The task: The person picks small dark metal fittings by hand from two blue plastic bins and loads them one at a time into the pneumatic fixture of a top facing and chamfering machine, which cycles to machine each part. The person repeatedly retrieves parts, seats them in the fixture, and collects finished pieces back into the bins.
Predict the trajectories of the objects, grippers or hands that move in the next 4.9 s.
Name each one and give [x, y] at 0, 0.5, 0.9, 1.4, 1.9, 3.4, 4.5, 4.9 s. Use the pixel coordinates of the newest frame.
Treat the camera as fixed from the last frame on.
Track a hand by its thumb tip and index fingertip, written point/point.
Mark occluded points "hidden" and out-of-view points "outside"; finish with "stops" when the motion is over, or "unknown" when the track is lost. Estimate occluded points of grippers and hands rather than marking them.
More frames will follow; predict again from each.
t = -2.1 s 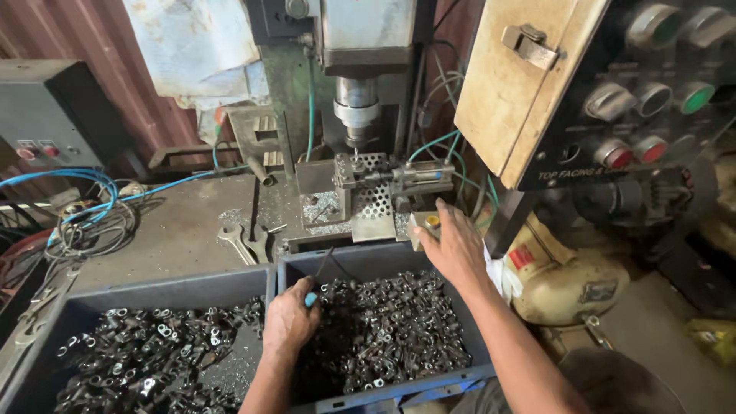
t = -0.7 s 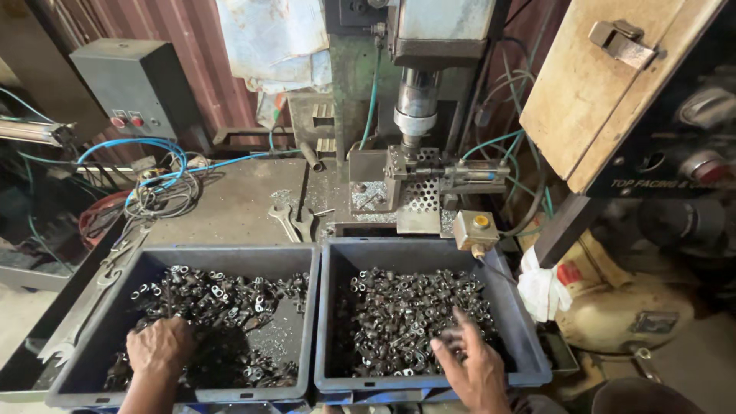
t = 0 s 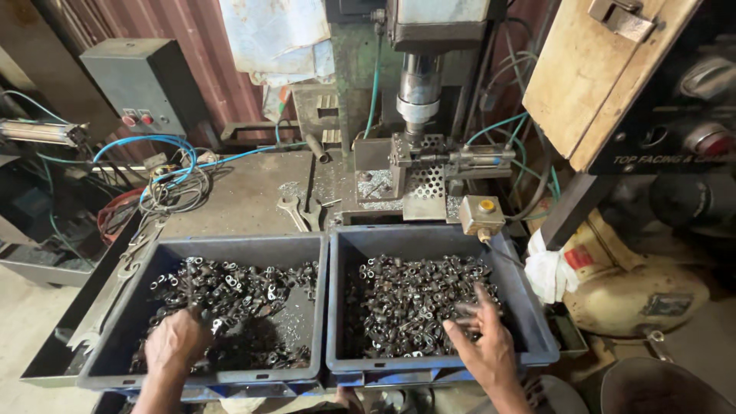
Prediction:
thin metal tool with blue handle: [190, 301] [428, 284] [436, 295] [429, 290] [389, 187] [369, 265] [372, 263] [371, 259]
small dark metal fitting: hidden [456, 311] [463, 313] [480, 316] [477, 313] [435, 200] [417, 158] [417, 158]
left hand: [207, 315]/[198, 322] [446, 305]/[443, 298] [448, 320]/[445, 311] [438, 315]/[432, 287] [387, 195]/[388, 190] [364, 276]/[366, 263] stops
right hand: [450, 324]/[480, 284] [457, 323]/[454, 296] [447, 326]/[445, 302] [481, 299]/[476, 293] [474, 306]/[462, 304] [443, 192]/[444, 193] [481, 217]/[491, 194] [558, 199]/[526, 193]

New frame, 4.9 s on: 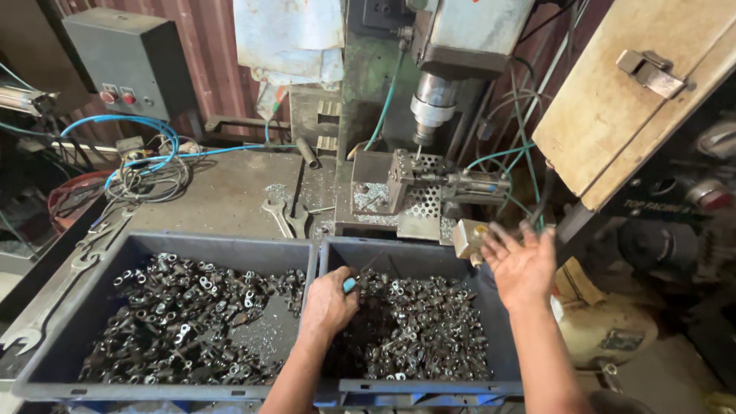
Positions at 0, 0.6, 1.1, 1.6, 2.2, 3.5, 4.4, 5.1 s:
thin metal tool with blue handle: [360, 274] [351, 260] [256, 284] [166, 307] [164, 307] [407, 295] [400, 187] [348, 279]
left hand: [354, 287]/[354, 275] [352, 274]/[346, 260] [174, 300]/[180, 306] [169, 327]/[166, 341] [188, 335]/[169, 338] [422, 328]/[418, 325] [390, 190]/[381, 194] [342, 290]/[342, 283]
right hand: [547, 234]/[516, 224] [416, 345]/[426, 319] [419, 347]/[428, 324] [421, 347]/[432, 326] [422, 343]/[434, 315] [413, 349]/[412, 330] [410, 350]/[410, 333] [431, 332]/[425, 328]

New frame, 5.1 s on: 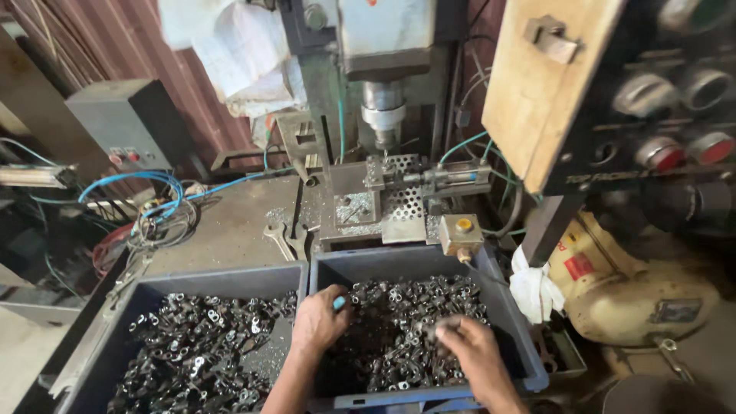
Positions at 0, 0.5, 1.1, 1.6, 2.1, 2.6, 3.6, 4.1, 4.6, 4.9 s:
thin metal tool with blue handle: [348, 291] [358, 294] [357, 293] [358, 287] [361, 281] [357, 282] [179, 333] [182, 338] [185, 342] [177, 343]
small dark metal fitting: [435, 330] [408, 205] [399, 187] [390, 179] stops
left hand: [344, 302]/[343, 295] [352, 305]/[349, 299] [351, 305]/[349, 299] [351, 302]/[352, 291] [355, 298]/[351, 290] [351, 295]/[348, 287] [185, 353]/[184, 366] [188, 361]/[188, 372] stops
right hand: [439, 332]/[434, 328] [415, 200]/[418, 200] [406, 190]/[407, 184] [463, 237]/[471, 213] [470, 236]/[475, 204] [432, 356]/[435, 328] [432, 352]/[443, 331] [426, 349]/[436, 327] [422, 350]/[432, 326] [421, 352]/[431, 327]

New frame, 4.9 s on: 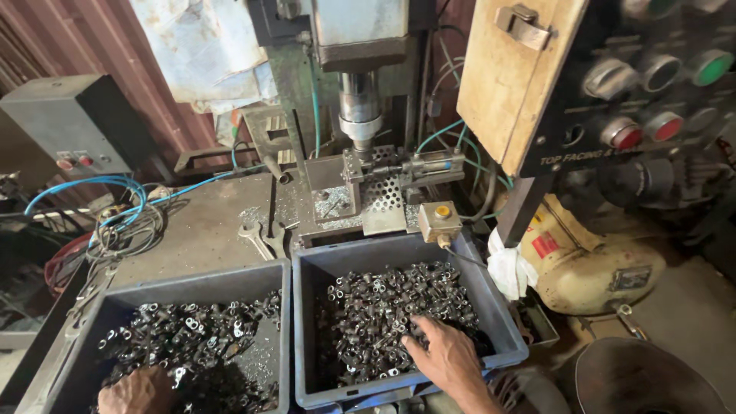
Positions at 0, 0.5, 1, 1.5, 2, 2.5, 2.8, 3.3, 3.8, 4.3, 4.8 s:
thin metal tool with blue handle: [149, 356] [151, 358] [145, 360] [137, 362] [384, 295] [363, 246] [346, 192] [345, 219] [333, 286] [339, 284] [340, 282]
small dark metal fitting: hidden hidden hidden hidden [416, 321] [428, 319] [420, 323] [410, 319] [411, 297] [385, 189] [378, 177]
left hand: [165, 377]/[163, 381] [162, 382]/[159, 387] [164, 381]/[159, 379] [163, 377]/[154, 372] [405, 315]/[406, 316] [360, 269]/[357, 248] [334, 200]/[337, 197] [340, 231]/[342, 225] [330, 294]/[330, 286] [335, 297]/[334, 283] [336, 295]/[336, 283]
right hand: [406, 339]/[413, 314] [402, 339]/[410, 315] [401, 339]/[410, 317] [402, 339]/[411, 316] [415, 341]/[421, 305] [417, 330]/[417, 315] [409, 338]/[409, 319] [411, 335]/[410, 315] [421, 295]/[416, 293] [395, 184]/[398, 183] [383, 192]/[387, 177]

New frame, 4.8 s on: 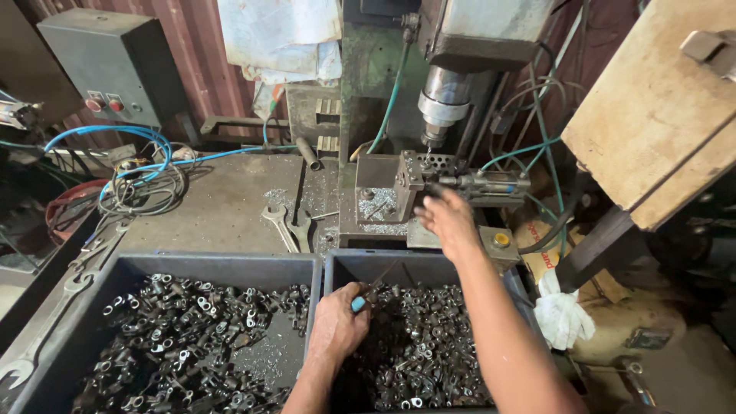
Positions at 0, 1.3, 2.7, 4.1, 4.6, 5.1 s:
thin metal tool with blue handle: [370, 289] [369, 275] [238, 297] [232, 285] [417, 317] [401, 208]
left hand: [365, 302]/[365, 288] [365, 290]/[364, 271] [245, 320]/[242, 335] [276, 307]/[262, 299] [434, 358]/[423, 338] [386, 225]/[390, 213]
right hand: [427, 202]/[432, 186] [445, 355]/[449, 332] [441, 363]/[447, 341] [435, 357]/[443, 335] [432, 366]/[438, 336] [433, 359]/[440, 339]

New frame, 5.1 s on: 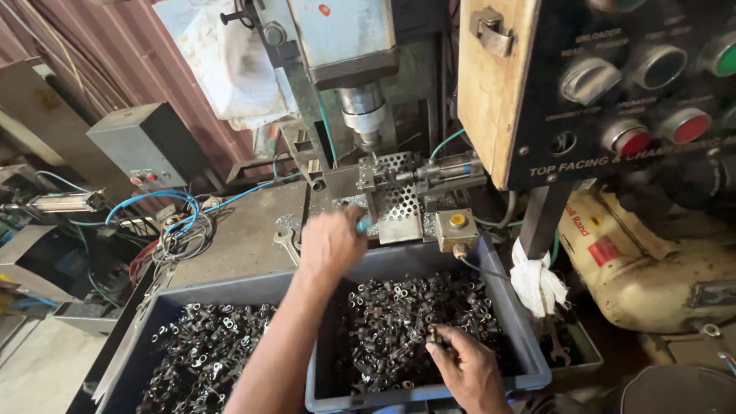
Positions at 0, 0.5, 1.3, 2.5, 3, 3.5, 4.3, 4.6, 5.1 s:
thin metal tool with blue handle: [369, 212] [378, 190] [365, 289] [365, 286] [364, 282] [360, 282] [366, 293] stops
small dark metal fitting: [434, 337] [430, 334] [405, 250] [381, 179] stops
left hand: [357, 230]/[361, 218] [373, 204]/[368, 196] [359, 306]/[359, 289] [362, 301]/[360, 285] [359, 299]/[358, 284] [353, 298]/[354, 284] [357, 306]/[358, 292] stops
right hand: [431, 346]/[438, 326] [432, 344]/[441, 330] [435, 245]/[428, 243] [442, 225]/[449, 204] [462, 227]/[480, 213] [437, 274]/[431, 263] [432, 290]/[428, 264] stops

